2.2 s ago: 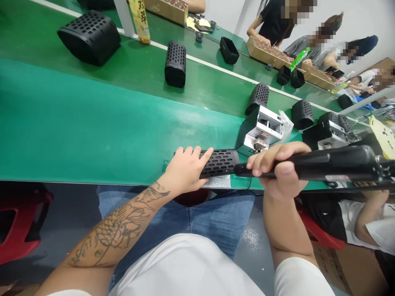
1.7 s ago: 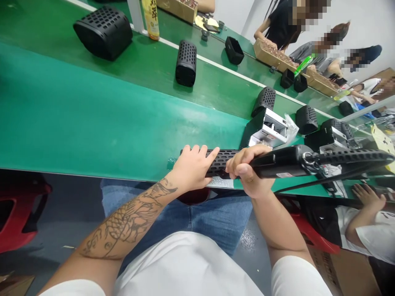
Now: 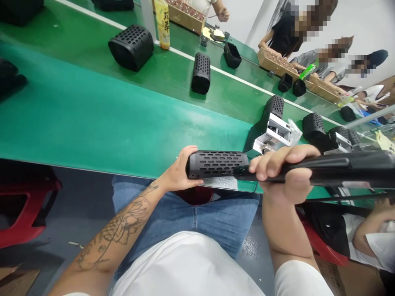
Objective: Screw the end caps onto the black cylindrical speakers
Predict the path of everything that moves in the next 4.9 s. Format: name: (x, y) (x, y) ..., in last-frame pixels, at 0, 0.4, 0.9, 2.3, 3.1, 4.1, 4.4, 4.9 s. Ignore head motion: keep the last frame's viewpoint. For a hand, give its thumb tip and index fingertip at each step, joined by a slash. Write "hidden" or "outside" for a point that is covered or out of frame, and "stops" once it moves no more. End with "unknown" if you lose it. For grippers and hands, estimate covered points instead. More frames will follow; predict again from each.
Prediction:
black electric screwdriver: (321, 170) (249, 161) (233, 159) (310, 144) (336, 164) (312, 180) (304, 179) (306, 180)
black cylindrical speaker: (217, 164) (215, 164) (215, 164) (242, 90) (254, 100) stops
black cylindrical speaker: (201, 73) (201, 73) (201, 73) (201, 73) (214, 92) (223, 170) stops
left hand: (201, 180)/(198, 149) (202, 180)/(200, 150) (205, 180)/(202, 150) (240, 107)/(228, 90) (197, 117)/(185, 92) (194, 184)/(198, 155) stops
right hand: (299, 167)/(287, 162) (210, 173)/(223, 161) (187, 177)/(208, 168) (299, 134)/(298, 142) (321, 162)/(311, 158) (305, 188)/(282, 176) (285, 183)/(277, 178) (298, 181)/(286, 175)

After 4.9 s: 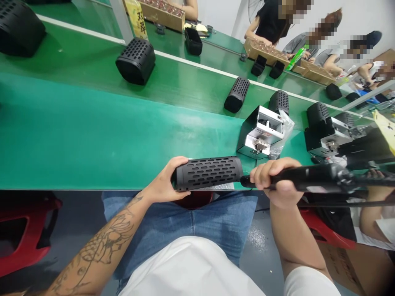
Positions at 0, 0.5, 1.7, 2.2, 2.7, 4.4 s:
black electric screwdriver: (296, 178) (301, 134) (263, 177) (262, 177) (296, 134) (208, 177)
right hand: (286, 181)/(276, 174) (297, 117)/(290, 128) (231, 186)/(239, 181) (235, 189)/(235, 182) (294, 116)/(291, 128) (151, 231)/(186, 193)

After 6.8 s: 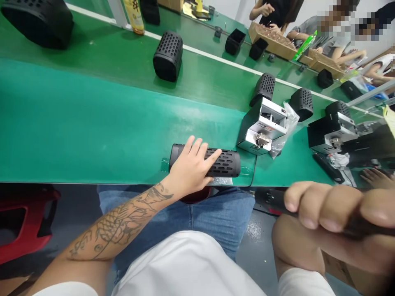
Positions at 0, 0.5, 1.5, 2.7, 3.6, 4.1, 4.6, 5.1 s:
black electric screwdriver: (346, 215) (330, 218) hidden (281, 162) (307, 131) (283, 178) (265, 165) (256, 161)
left hand: (212, 176)/(222, 155) (233, 190)/(233, 194) (215, 194)/(217, 190) (182, 173)/(177, 143) (189, 179)/(180, 150) (192, 181)/(183, 149) (193, 182)/(184, 149) (190, 180)/(181, 150)
right hand: (383, 241)/(347, 215) (372, 258)/(336, 227) unknown

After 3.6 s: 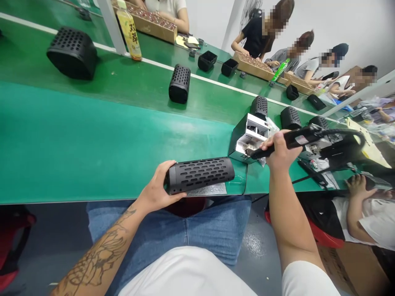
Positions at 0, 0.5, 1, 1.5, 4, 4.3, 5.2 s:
black electric screwdriver: (285, 141) (262, 180) (250, 171) (243, 168) (308, 134) (258, 138) (276, 139)
black cylindrical speaker: (201, 174) (201, 175) (199, 176) (197, 175) (192, 136) (224, 97) (229, 102)
black cylindrical speaker: (180, 84) (180, 84) (180, 84) (180, 84) (180, 84) (180, 84) (197, 125)
left hand: (184, 190)/(176, 162) (188, 193)/(179, 161) (189, 193)/(180, 161) (186, 192)/(177, 162) (173, 156)/(158, 135) (223, 112)/(209, 98) (188, 147)/(177, 125)
right hand: (280, 131)/(278, 138) (232, 185)/(237, 181) (213, 180)/(225, 179) (214, 180)/(224, 176) (331, 131)/(286, 135) (267, 133)/(250, 132) unknown

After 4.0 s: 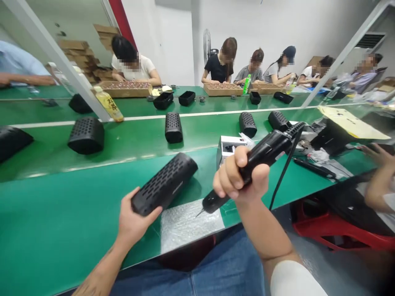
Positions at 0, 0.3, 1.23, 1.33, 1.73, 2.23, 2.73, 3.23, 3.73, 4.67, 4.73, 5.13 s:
black electric screwdriver: (250, 167) (230, 164) (247, 160) (249, 159) (257, 158) (268, 233) (245, 235) (251, 234) (232, 230) (255, 160) (256, 165) (213, 259)
black cylindrical speaker: (165, 185) (197, 129) (191, 142) stops
black cylindrical speaker: (173, 127) (173, 127) (180, 167) (186, 195) (192, 221) (190, 221) (190, 220) (191, 220) (196, 220) (197, 218) stops
left hand: (162, 202)/(142, 187) (203, 140)/(187, 133) (173, 189)/(160, 170) (168, 222)/(161, 191) (171, 252)/(165, 211) (174, 250)/(163, 213) (175, 251)/(164, 213) (175, 252)/(164, 214) (178, 259)/(166, 215) (181, 249)/(168, 213) stops
right hand: (263, 164)/(236, 169) (236, 158)/(222, 161) unknown

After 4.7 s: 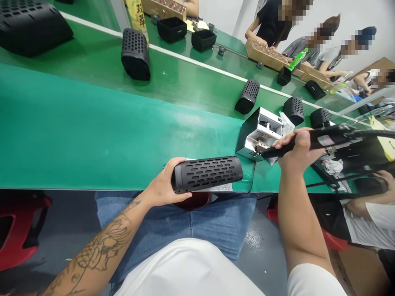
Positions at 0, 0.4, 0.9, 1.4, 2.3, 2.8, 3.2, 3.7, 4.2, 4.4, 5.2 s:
black electric screwdriver: (305, 142) (294, 197) (268, 190) (272, 186) (320, 169) (230, 204) (224, 197) (225, 190) (300, 132) (299, 136) (312, 191)
black cylindrical speaker: (208, 174) (210, 174) (213, 174) (210, 174) (213, 172) (215, 172) (215, 173) (210, 171) (206, 184) (205, 183) (201, 167)
left hand: (189, 192)/(185, 160) (191, 194)/(188, 160) (194, 195)/(191, 160) (191, 193)/(189, 160) (194, 193)/(190, 158) (197, 193)/(194, 160) (198, 193)/(196, 161) (198, 191)/(188, 163) (210, 228)/(232, 231) (214, 201)/(231, 182) (215, 183)/(222, 156)
right hand: (301, 128)/(297, 137) (283, 218)/(261, 191) (240, 202)/(239, 193) (237, 210)/(237, 188) (316, 156)/(302, 156) (194, 212)/(206, 199) (181, 213)/(191, 200) (179, 229)/(202, 195) (289, 116)/(288, 128) (290, 122)/(289, 133) (287, 187)/(281, 181)

